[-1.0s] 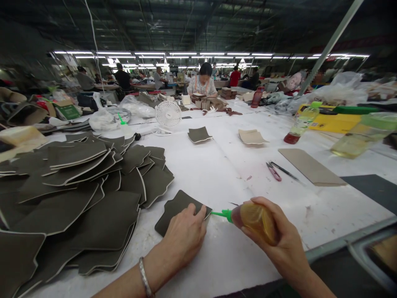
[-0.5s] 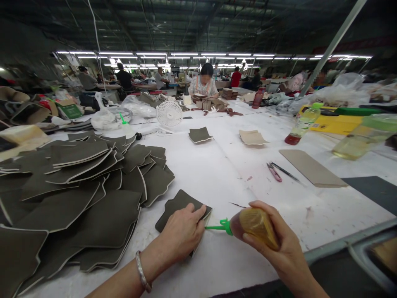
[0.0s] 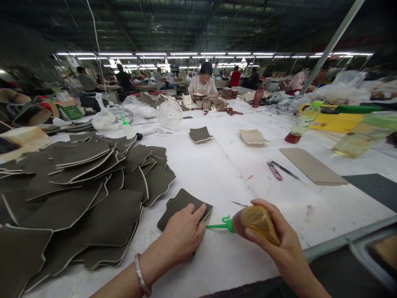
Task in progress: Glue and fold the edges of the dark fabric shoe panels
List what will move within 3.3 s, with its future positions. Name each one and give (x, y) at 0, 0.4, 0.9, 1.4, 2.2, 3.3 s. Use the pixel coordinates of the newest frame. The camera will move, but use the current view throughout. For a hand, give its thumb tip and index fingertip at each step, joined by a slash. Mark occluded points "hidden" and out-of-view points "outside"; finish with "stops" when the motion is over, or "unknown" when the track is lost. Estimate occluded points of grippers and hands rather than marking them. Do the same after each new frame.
amber glue squeeze bottle with green nozzle: (252, 224) (247, 241) (252, 233) (248, 239) (257, 220) (254, 236)
right hand: (247, 228)/(252, 206) (246, 241)/(248, 214) (247, 241)/(253, 215) (246, 244)/(248, 215) (248, 228)/(258, 206) (251, 243)/(256, 217)

